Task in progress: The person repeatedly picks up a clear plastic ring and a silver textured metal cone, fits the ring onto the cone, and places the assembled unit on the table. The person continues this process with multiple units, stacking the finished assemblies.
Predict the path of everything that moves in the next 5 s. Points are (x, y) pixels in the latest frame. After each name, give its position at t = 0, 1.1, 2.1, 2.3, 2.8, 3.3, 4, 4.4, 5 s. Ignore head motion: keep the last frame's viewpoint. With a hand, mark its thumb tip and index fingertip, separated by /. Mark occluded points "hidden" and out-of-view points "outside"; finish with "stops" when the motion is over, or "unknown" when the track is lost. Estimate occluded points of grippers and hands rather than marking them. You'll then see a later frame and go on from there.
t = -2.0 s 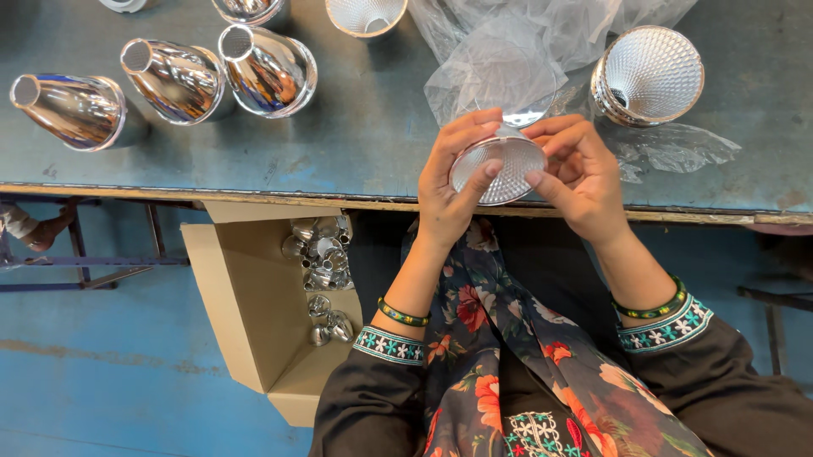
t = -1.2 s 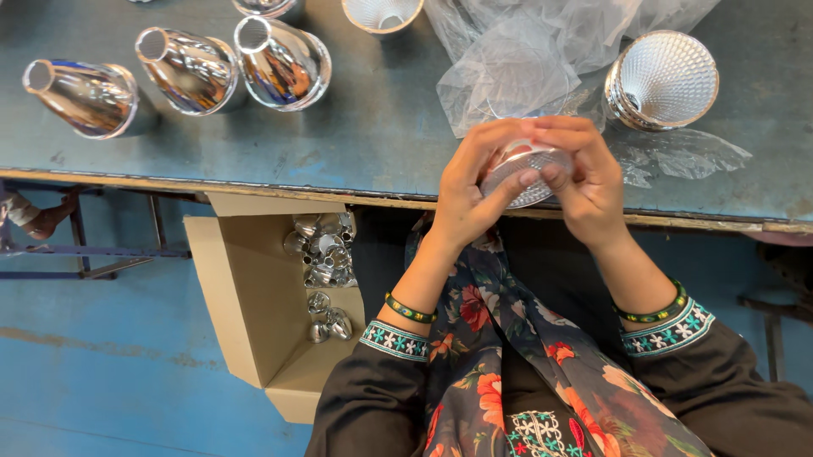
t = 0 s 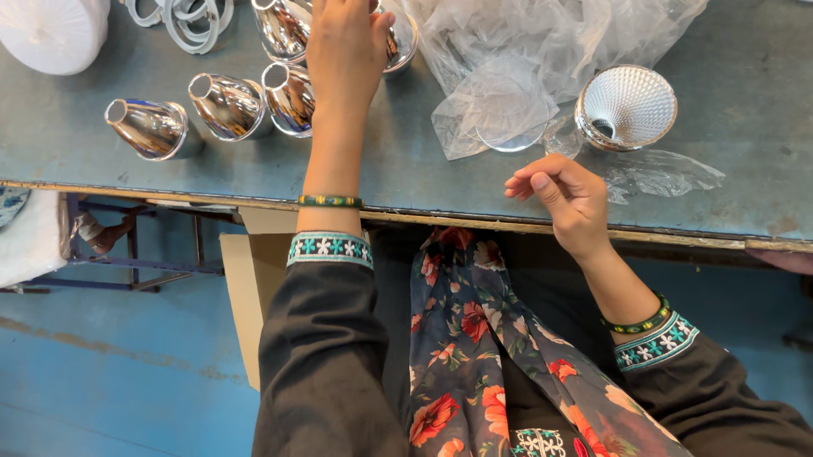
silver reflector cone: (387, 36) (343, 54) stops
silver reflector cone: (629, 107) (611, 107) (747, 119) (628, 183) (530, 233) (543, 257) (479, 272) (470, 276) (498, 257)
clear plastic disc: (511, 121) (475, 127) (445, 144) (444, 167) (475, 202) (480, 229) (458, 222) (443, 219) (424, 213)
left hand: (390, 16)/(370, 4) (479, 118)/(472, 85) (428, 120)/(425, 97) (427, 144)/(425, 133) (462, 211)/(459, 200) (452, 252)/(458, 239) (447, 233)/(439, 173) (455, 242)/(427, 171) (442, 242)/(403, 168)
right hand: (535, 178)/(520, 178) (580, 147)/(664, 90) (761, 176)/(788, 104) (687, 216)/(669, 116) (589, 206)/(496, 203) (599, 213)/(495, 230) (492, 306)/(493, 217) (475, 308)/(478, 219) (493, 291)/(487, 217)

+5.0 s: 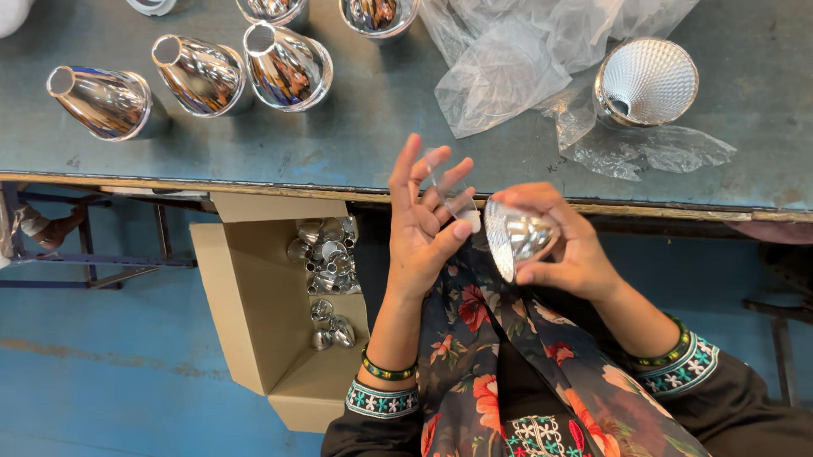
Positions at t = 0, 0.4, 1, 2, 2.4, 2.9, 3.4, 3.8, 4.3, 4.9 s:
silver reflector cone: (518, 239) (522, 184) (531, 178) (530, 185) (529, 197) (526, 201) (527, 202) (528, 210) (528, 214) (525, 172)
clear plastic disc: (450, 193) (476, 208) (505, 183) (508, 194) (506, 208) (504, 212) (525, 217) (526, 227) (526, 224) (525, 182)
left hand: (468, 225)/(419, 144) (497, 238)/(463, 162) (522, 229)/(492, 154) (525, 236)/(497, 158) (530, 252)/(501, 190) (528, 251)/(514, 212) (540, 238)/(528, 198) (524, 230)/(522, 208) (528, 222)/(516, 203) (518, 183)/(511, 148)
right hand: (520, 274)/(510, 196) (532, 211)/(530, 144) (535, 202)/(527, 140) (535, 208)/(523, 149) (546, 239)/(533, 154) (539, 245)/(532, 161) (522, 221)/(521, 166) (520, 238)/(512, 183) (525, 225)/(512, 178) (543, 196)/(563, 138)

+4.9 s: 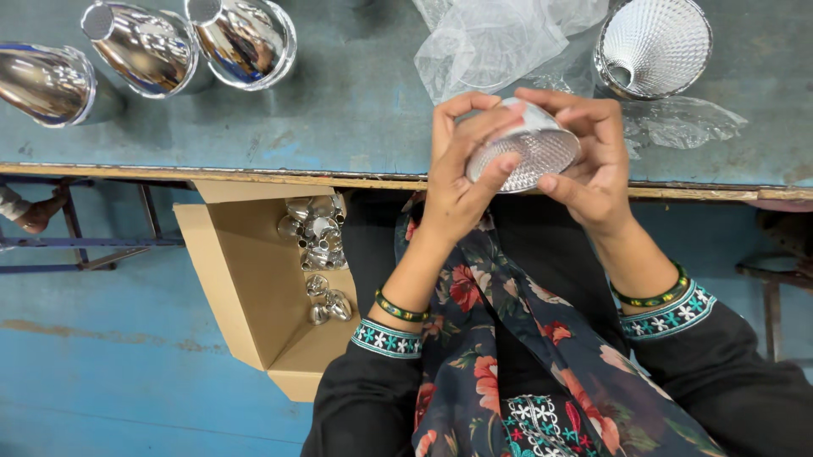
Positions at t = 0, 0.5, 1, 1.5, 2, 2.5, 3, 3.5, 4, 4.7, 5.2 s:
silver reflector cone: (525, 150) (530, 152) (530, 153) (543, 159) (517, 139) (357, 72) (352, 67) stops
clear plastic disc: (525, 161) (533, 168) (532, 169) (545, 169) (517, 139) (356, 70) stops
clear plastic disc: hidden hidden hidden hidden hidden hidden hidden hidden outside (470, 79) (470, 81)
left hand: (517, 162)/(510, 121) (537, 179)/(536, 134) (536, 177)/(536, 134) (543, 188)/(525, 123) (514, 192)/(483, 132) (397, 104)/(319, 71) (521, 90)/(487, 24) (537, 44)/outside (538, 30)/outside (443, 97)/(446, 22) (443, 101)/(447, 24)
right hand: (545, 177)/(568, 111) (543, 171)/(550, 147) (540, 167)/(550, 147) (559, 149)/(563, 132) (567, 121)/(544, 102) (563, 134)/(537, 116) (562, 149)/(543, 146) (548, 159)/(538, 153) (539, 167)/(533, 159) (610, 90)/(626, 78) (628, 73)/(637, 85)

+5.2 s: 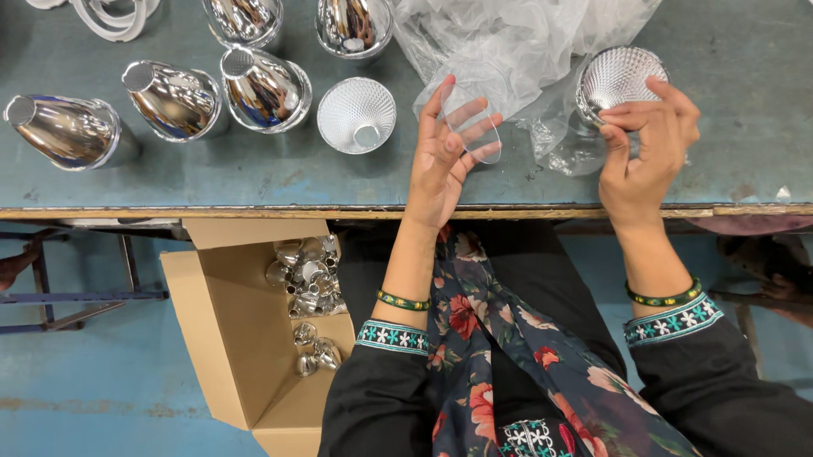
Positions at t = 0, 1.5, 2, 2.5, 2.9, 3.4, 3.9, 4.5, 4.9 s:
silver reflector cone: (621, 86) (705, 81) (600, 176) (621, 141) (577, 106) (568, 108) (559, 94) (574, 145) (558, 148)
clear plastic disc: (471, 123) (483, 129) (481, 130) (497, 138) (492, 133) (484, 130) (479, 127) (451, 124) (478, 131)
left hand: (452, 139)/(448, 79) (455, 146)/(458, 85) (453, 146)/(452, 96) (476, 156)/(475, 107) (481, 152)/(498, 118) (463, 140)/(469, 90) (473, 162)/(450, 76) (435, 148)/(419, 78) (485, 175)/(446, 80)
right hand: (600, 116)/(608, 126) (754, 124)/(740, 81) (682, 133)/(593, 139) (692, 110)/(605, 112) (651, 74)/(570, 85) (641, 87)/(546, 72) (629, 106)/(569, 77) (637, 139)/(580, 104) (619, 145)/(582, 109)

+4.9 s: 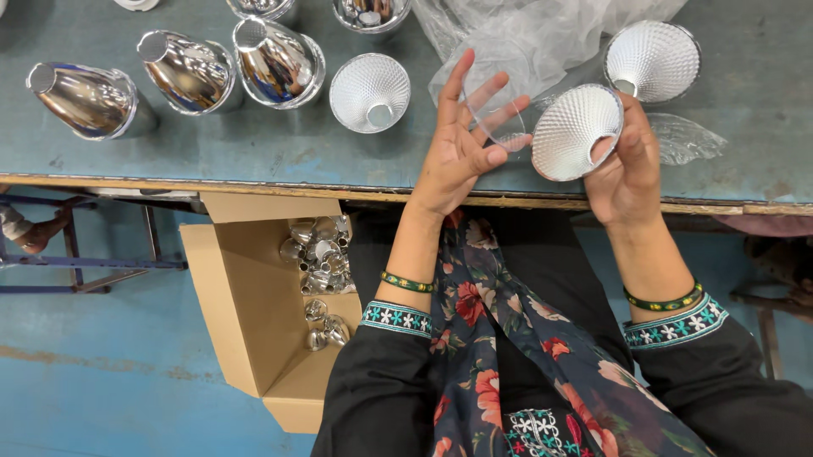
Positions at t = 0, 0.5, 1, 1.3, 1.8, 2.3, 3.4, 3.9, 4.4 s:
silver reflector cone: (577, 132) (564, 136) (551, 136) (554, 140) (558, 129) (559, 129) (562, 132) stops
clear plastic disc: (494, 109) (528, 134) (527, 133) (509, 131) (496, 128) (528, 129) (531, 138) stops
left hand: (498, 155)/(464, 55) (533, 183)/(505, 85) (522, 170)/(499, 78) (507, 161)/(491, 75) (487, 162)/(473, 74) (542, 183)/(512, 95) (548, 187)/(523, 100) stops
right hand: (643, 128)/(606, 91) (589, 149)/(581, 95) (600, 123)/(567, 92) (562, 179)/(558, 98) (590, 135)/(573, 91) (575, 143)/(579, 95) (573, 147)/(575, 98) stops

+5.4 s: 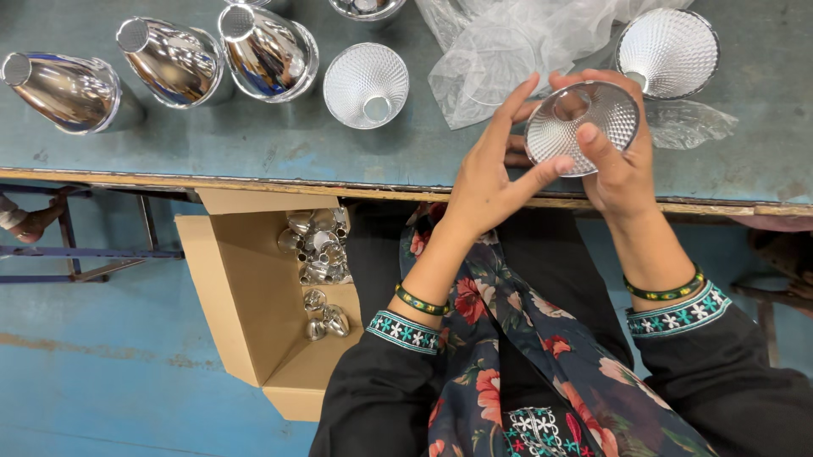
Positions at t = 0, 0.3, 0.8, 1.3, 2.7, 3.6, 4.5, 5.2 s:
silver reflector cone: (581, 127) (579, 129) (576, 146) (537, 135) (545, 141) (377, 85) (367, 80) (367, 80)
clear plastic disc: (581, 128) (578, 130) (576, 154) (537, 136) (579, 144) hidden hidden hidden
left hand: (566, 172)/(525, 82) (560, 146)/(553, 86) (566, 165)/(554, 107) (528, 140)/(512, 103) (498, 173)/(489, 137) (385, 96)/(391, 29) (533, 95)/(518, 26) (481, 83)/(487, 31)
right hand: (579, 133)/(587, 84) (588, 128)/(587, 82) (596, 144)/(594, 124) (593, 119)/(591, 118) (651, 127)/(607, 108) (597, 137)/(588, 124) (611, 138)/(601, 145) (620, 105)/(757, 50)

